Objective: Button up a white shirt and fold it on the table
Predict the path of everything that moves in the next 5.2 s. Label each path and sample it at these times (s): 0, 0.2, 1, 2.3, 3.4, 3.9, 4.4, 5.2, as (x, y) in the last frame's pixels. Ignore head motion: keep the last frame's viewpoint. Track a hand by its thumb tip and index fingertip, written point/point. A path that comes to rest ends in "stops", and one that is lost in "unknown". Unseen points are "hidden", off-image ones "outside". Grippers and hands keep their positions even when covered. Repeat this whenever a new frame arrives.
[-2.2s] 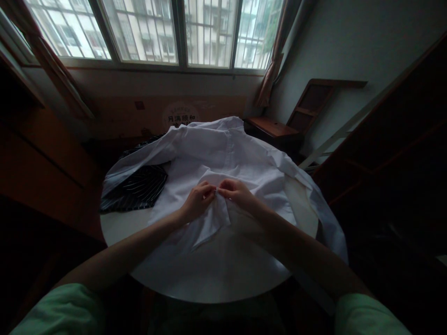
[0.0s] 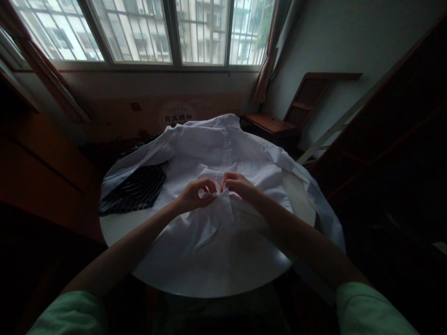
left hand: (215, 196)/(212, 195) (211, 201)/(206, 200) (219, 194)/(213, 194) (220, 191)/(214, 195) (196, 184)/(196, 189) (221, 181)/(218, 182) (223, 175)/(221, 176) (227, 177)/(221, 178)
right hand: (224, 185)/(225, 185) (226, 190)/(227, 190) (222, 187)/(224, 189) (219, 187)/(220, 188) (235, 186)/(242, 188) (220, 179)/(221, 182) (221, 174)/(223, 174) (222, 171)/(224, 172)

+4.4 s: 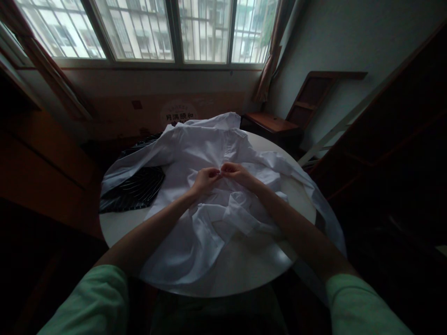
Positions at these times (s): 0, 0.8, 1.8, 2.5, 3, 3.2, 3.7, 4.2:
left hand: (223, 174)/(221, 176) (227, 176)/(221, 178) (203, 169)/(209, 167) (215, 169)/(213, 176) (218, 174)/(222, 168) (219, 171)/(218, 170) (216, 171)/(222, 172) (222, 171)/(221, 173)
right hand: (221, 173)/(223, 174) (222, 170)/(224, 171) (230, 167)/(232, 166) (216, 173)/(219, 169) (220, 170)/(223, 173) (220, 170)/(221, 173) (221, 170)/(220, 171) (222, 170)/(223, 169)

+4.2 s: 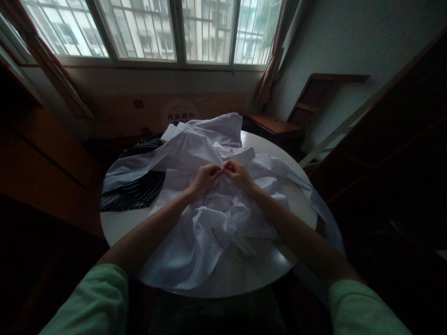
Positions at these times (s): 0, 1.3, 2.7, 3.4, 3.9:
right hand: (223, 170)/(224, 170) (229, 167)/(233, 168) (225, 168)/(224, 170) stops

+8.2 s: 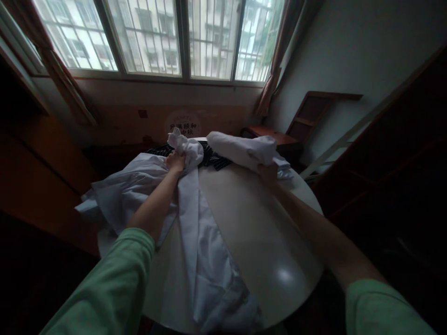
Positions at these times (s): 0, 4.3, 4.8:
white button-up shirt: (164, 191) (141, 189) (141, 189)
white button-up shirt: (248, 151) (233, 200) (224, 216)
left hand: (183, 153)/(176, 155) (122, 175)/(118, 184) (217, 198)/(200, 209)
right hand: (255, 166)/(253, 164) (372, 118)/(351, 130) (262, 162)/(263, 162)

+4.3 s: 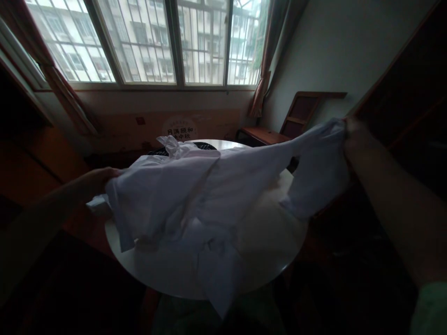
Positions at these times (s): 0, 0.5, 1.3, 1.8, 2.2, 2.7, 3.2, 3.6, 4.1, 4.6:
white button-up shirt: (223, 191) (217, 206) (218, 200) (225, 205) stops
left hand: (126, 173)/(123, 182) (209, 189)/(195, 200) (148, 164)/(144, 164) (215, 198)/(208, 196) (217, 186)/(210, 190) (217, 188)/(216, 192) (217, 186)/(211, 191) (221, 191)/(217, 192) (221, 191)/(218, 194) (219, 188)/(216, 191)
right hand: (338, 113)/(324, 124) (249, 157)/(250, 157) (226, 204)/(228, 201) (235, 177)/(233, 179) (214, 193)/(219, 191) (222, 186)/(223, 188) (221, 188)/(221, 188) (221, 188)/(221, 188) (220, 186)/(222, 188) (225, 184)/(230, 185)

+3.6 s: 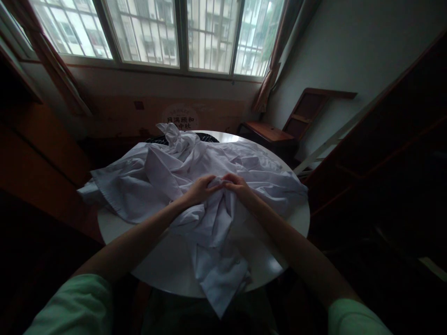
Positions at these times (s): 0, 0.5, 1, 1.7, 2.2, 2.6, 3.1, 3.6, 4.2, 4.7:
left hand: (223, 186)/(218, 187) (223, 186)/(219, 189) (221, 184)/(217, 186) (213, 190)/(219, 192) (225, 192)/(223, 190) (225, 187)/(223, 186) (229, 189)/(226, 188) (229, 185)/(225, 186) (223, 186)/(221, 188) (222, 186)/(221, 187)
right hand: (224, 184)/(223, 183) (222, 181)/(224, 183) (228, 180)/(233, 181) (224, 194)/(229, 191) (228, 188)/(229, 192) (228, 188)/(228, 188) (225, 183)/(226, 182) (226, 181)/(230, 181) (225, 186)/(229, 184) (223, 182)/(225, 182)

